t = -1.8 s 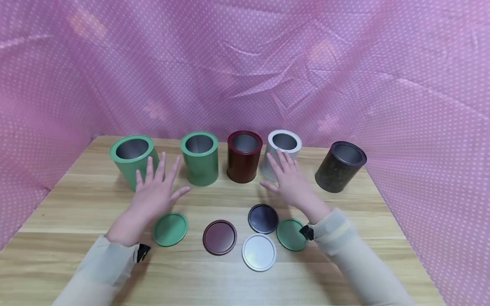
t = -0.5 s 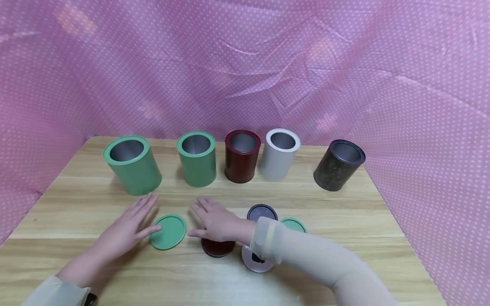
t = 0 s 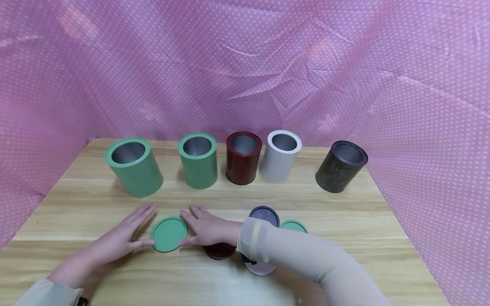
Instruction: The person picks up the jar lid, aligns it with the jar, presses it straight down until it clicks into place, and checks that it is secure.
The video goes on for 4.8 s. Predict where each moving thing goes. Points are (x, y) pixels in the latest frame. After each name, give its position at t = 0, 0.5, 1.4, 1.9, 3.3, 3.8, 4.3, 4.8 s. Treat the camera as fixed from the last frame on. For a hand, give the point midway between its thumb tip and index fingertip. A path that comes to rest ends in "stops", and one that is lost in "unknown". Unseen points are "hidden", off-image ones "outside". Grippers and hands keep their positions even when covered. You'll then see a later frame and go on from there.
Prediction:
green round lid: (169, 234) (169, 234) (176, 250) (176, 250) (164, 226) (157, 215) (150, 206) (143, 196)
left hand: (153, 222) (161, 252) (166, 252) (166, 251) (154, 226) (144, 216) (139, 210) (129, 201)
right hand: (176, 227) (185, 248) (186, 246) (186, 246) (174, 222) (166, 210) (161, 201) (152, 192)

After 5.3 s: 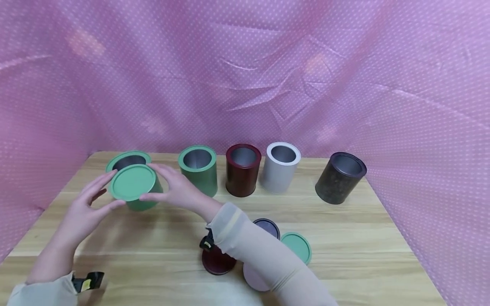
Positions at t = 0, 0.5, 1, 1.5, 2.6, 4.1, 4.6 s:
green round lid: (133, 182) (134, 157) (129, 156) (128, 164) stops
left hand: (119, 184) (120, 159) (113, 158) (110, 165) (112, 166) stops
right hand: (142, 179) (141, 158) (134, 156) (132, 162) stops

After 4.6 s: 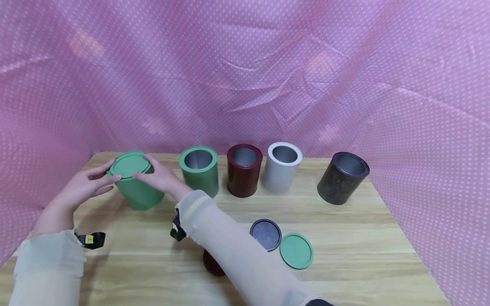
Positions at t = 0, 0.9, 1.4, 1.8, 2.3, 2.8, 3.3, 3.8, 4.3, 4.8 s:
left hand: (114, 168) (114, 169) (114, 170) (115, 170) (115, 169) (113, 163) (138, 168) (203, 187) (260, 215) (282, 232)
right hand: (134, 162) (134, 164) (134, 164) (134, 164) (135, 164) (139, 164) (181, 177) (256, 193) (292, 218) (309, 236)

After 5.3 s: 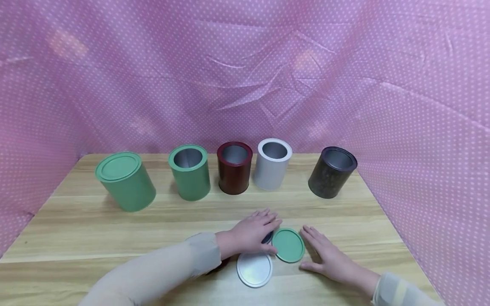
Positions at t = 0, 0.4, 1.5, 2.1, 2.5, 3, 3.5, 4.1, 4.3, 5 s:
green round lid: (289, 245) (289, 245) (289, 252) (286, 244) (273, 233) (252, 227) (237, 217) (210, 198) (201, 191) (181, 162)
left hand: (277, 235) (275, 238) (275, 243) (273, 234) (261, 226) (242, 218) (226, 209) (196, 192) (188, 187) (167, 164)
right hand: (296, 246) (294, 245) (294, 248) (292, 238) (281, 227) (262, 216) (248, 207) (223, 188) (212, 183) (190, 160)

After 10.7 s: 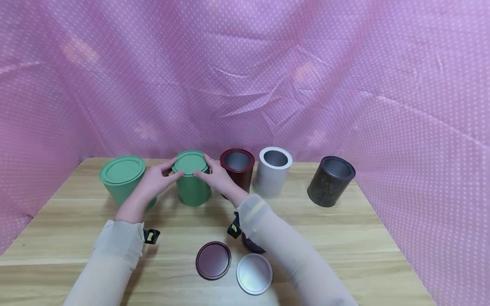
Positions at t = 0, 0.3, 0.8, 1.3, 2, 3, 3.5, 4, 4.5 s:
dark red round lid: (214, 260) (214, 260) (214, 260) (214, 260) (214, 260) (216, 259) (216, 258) (218, 256) (219, 246)
left hand: (177, 162) (174, 160) (169, 168) (190, 209) (206, 252) (206, 258) (205, 258) (207, 255) (211, 245)
right hand: (195, 161) (197, 163) (209, 181) (217, 220) (222, 257) (223, 257) (223, 256) (224, 251) (226, 241)

